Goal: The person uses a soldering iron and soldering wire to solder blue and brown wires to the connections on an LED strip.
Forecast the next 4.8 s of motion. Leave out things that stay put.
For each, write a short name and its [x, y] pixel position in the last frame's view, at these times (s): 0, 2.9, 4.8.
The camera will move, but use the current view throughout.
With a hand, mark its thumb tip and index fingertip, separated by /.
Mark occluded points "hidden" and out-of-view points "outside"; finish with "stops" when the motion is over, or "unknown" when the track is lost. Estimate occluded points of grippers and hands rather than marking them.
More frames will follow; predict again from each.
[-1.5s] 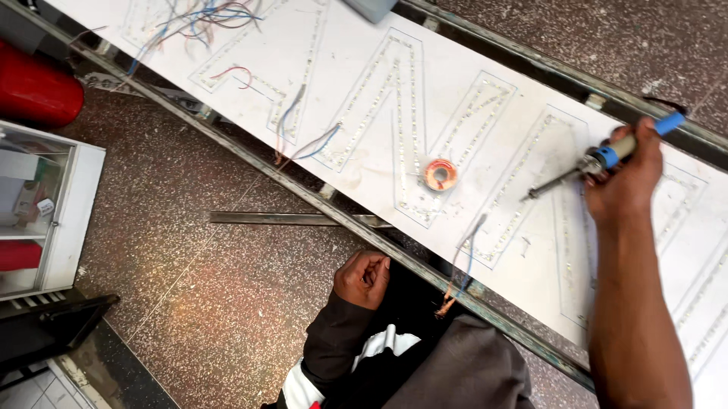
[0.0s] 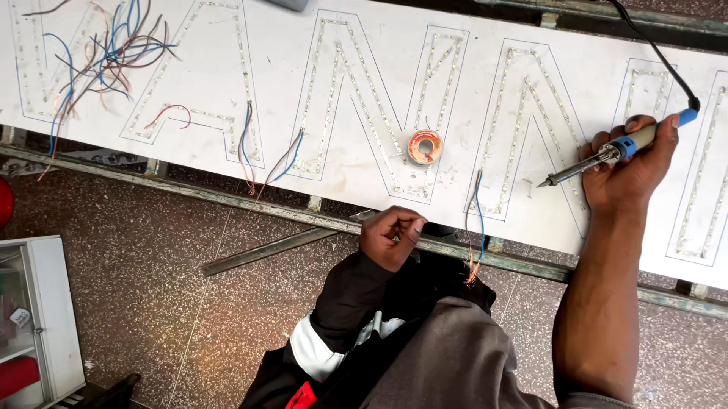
blue soldering iron: [620, 149] [485, 114] hidden
left hand: [420, 222]/[423, 222] [86, 97]/[84, 92] [3, 91]/[7, 91]
right hand: [676, 113]/[632, 133] [507, 103]/[499, 120] unknown

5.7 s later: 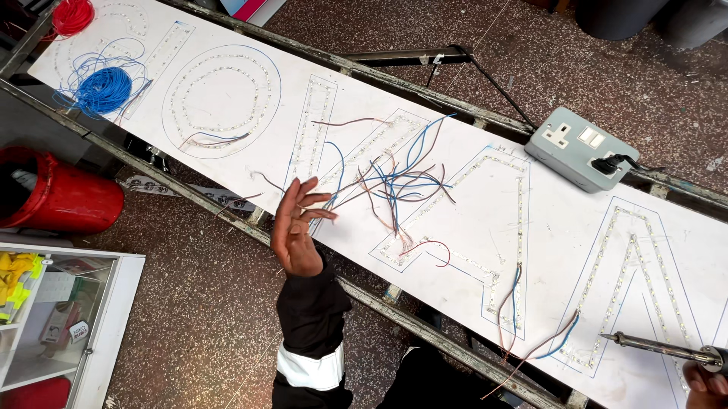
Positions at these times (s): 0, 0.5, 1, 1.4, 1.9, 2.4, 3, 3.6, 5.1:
blue soldering iron: hidden hidden [683, 352] [691, 355] [692, 357] outside outside outside outside
blue and brown wire pair: [340, 173] [340, 173] [340, 173] [335, 158] [339, 152] [429, 243] outside outside outside
single brown wire: [268, 181] hidden hidden hidden hidden hidden [649, 389] hidden outside
left hand: [290, 217]/[297, 185] [234, 204]/[241, 188] [279, 173]/[298, 175] [325, 159]/[323, 159] [331, 166]/[330, 167] [422, 241]/[423, 237] outside outside outside

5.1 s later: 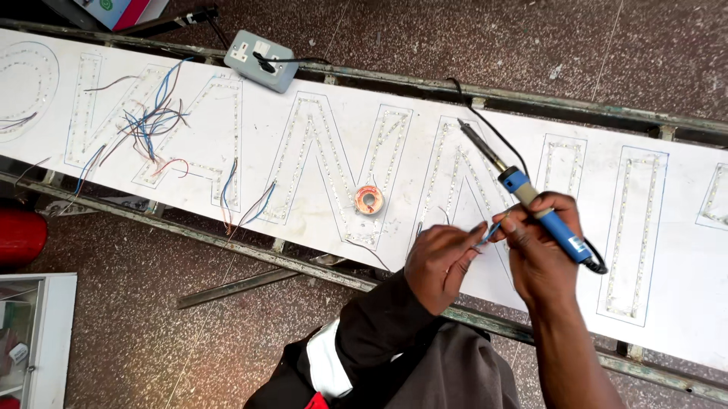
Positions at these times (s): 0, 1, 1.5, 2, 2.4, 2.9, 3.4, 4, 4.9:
blue soldering iron: [523, 191] hidden hidden outside [507, 149] [491, 166] [480, 168] [476, 164] outside
orange solder wire spool: [369, 200] [373, 204] [475, 270] [557, 247] [556, 253] stops
grey power socket box: [262, 60] [262, 60] [262, 60] [262, 60] [262, 60] [262, 60] [252, 69] [250, 65] [430, 91]
blue and brown wire pair: [489, 234] hidden hidden hidden [310, 197] hidden hidden hidden hidden
left hand: [469, 250]/[482, 228] [390, 206]/[369, 195] [490, 254]/[463, 242] [571, 262]/[524, 214] [331, 209]/[332, 198] [247, 73]/[175, 56] [232, 86]/[216, 68] [283, 92]/[211, 65] [457, 125]/[381, 79]

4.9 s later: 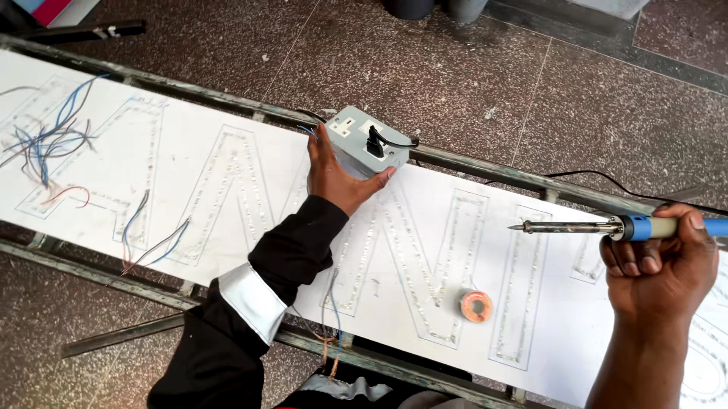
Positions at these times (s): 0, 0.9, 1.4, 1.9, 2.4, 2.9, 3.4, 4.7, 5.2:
blue soldering iron: [632, 227] [643, 260] [588, 259] [598, 259] [611, 256] [617, 263] [632, 275] [597, 245] [593, 245]
orange solder wire spool: [475, 306] [475, 306] [475, 306] [475, 306] [514, 349] [466, 336] [467, 342] [486, 339] [488, 337]
grey power socket box: [366, 143] [462, 197] stops
blue and brown wire pair: hidden [390, 198] [421, 315] [430, 285] [491, 313] [450, 308] [466, 314] hidden [400, 303]
left hand: [392, 177]/[319, 125] [438, 226]/[392, 198] [404, 329]/[416, 301] [457, 319]/[446, 286] [507, 356]/[505, 333] [467, 352]/[466, 321] [465, 352]/[471, 306] [509, 343]/[488, 306] [426, 311]/[424, 301]
right hand: [686, 216]/[664, 224] [681, 237]/[654, 248] [626, 245]/[597, 251] [639, 254]/[610, 258] [647, 254]/[627, 258] [663, 261]/[630, 264] [680, 259]/[642, 263] [625, 220]/[599, 234] [623, 220]/[595, 232]

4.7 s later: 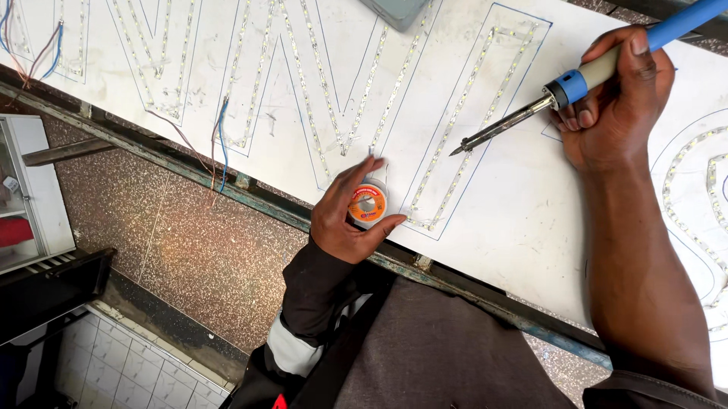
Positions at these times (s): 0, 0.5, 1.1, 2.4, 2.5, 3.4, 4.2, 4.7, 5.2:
blue soldering iron: [572, 86] [564, 86] [569, 84] [564, 97] [564, 99] [562, 99] [570, 93] [649, 42] outside
orange solder wire spool: [366, 203] [366, 202] [366, 202] [377, 216] [381, 219] [404, 221] [401, 206] [396, 203] [396, 200]
blue and brown wire pair: hidden [272, 148] [262, 80] [326, 110] stops
left hand: [399, 212]/[375, 164] [290, 160]/[305, 149] [264, 99]/[253, 76] [393, 200]/[387, 180] [398, 203]/[395, 189] [419, 194]/[431, 186] [413, 188]/[422, 178] [414, 182]/[420, 177] [419, 188]/[421, 184]
right hand: [635, 34]/[589, 67] [630, 33]/[583, 64] [634, 30]/[591, 65] [627, 45]/[582, 75] [626, 46]/[581, 75] [628, 44]/[583, 76] [643, 39]/[590, 71] unknown

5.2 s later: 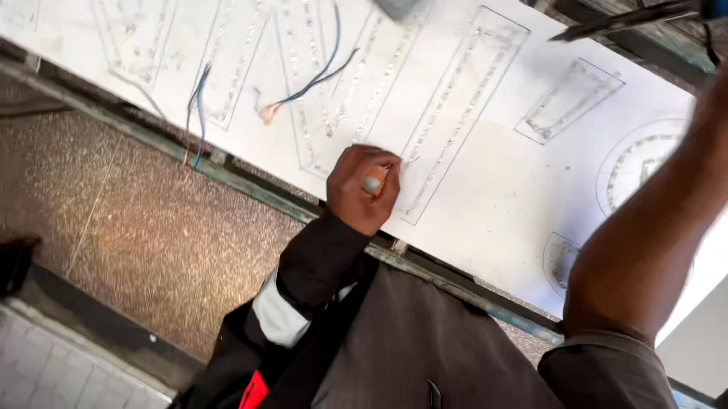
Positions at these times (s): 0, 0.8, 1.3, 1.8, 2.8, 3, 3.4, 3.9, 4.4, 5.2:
blue soldering iron: [671, 11] [555, 118] [535, 133] [534, 105] [576, 167] [564, 167] [561, 169] [549, 162] [527, 164] [511, 168]
orange solder wire spool: [374, 182] [370, 190] [379, 191] [384, 194] [394, 198] hidden hidden hidden hidden hidden
left hand: [396, 172]/[399, 168] [386, 170]/[386, 166] [401, 178]/[400, 179] [400, 178]/[410, 171] [413, 179]/[405, 186] [416, 178]/[408, 179] [407, 179]/[412, 181] [394, 179]/[413, 164] [414, 174]/[414, 164] [420, 172]/[420, 158]
right hand: outside [625, 91]/[586, 86] [555, 110]/[532, 120] [585, 50]/[538, 84] [670, 147]/[614, 150] [652, 147]/[600, 150] [645, 148]/[593, 151] [629, 139]/[577, 145] [589, 139]/[549, 147] [552, 150]/[527, 154]

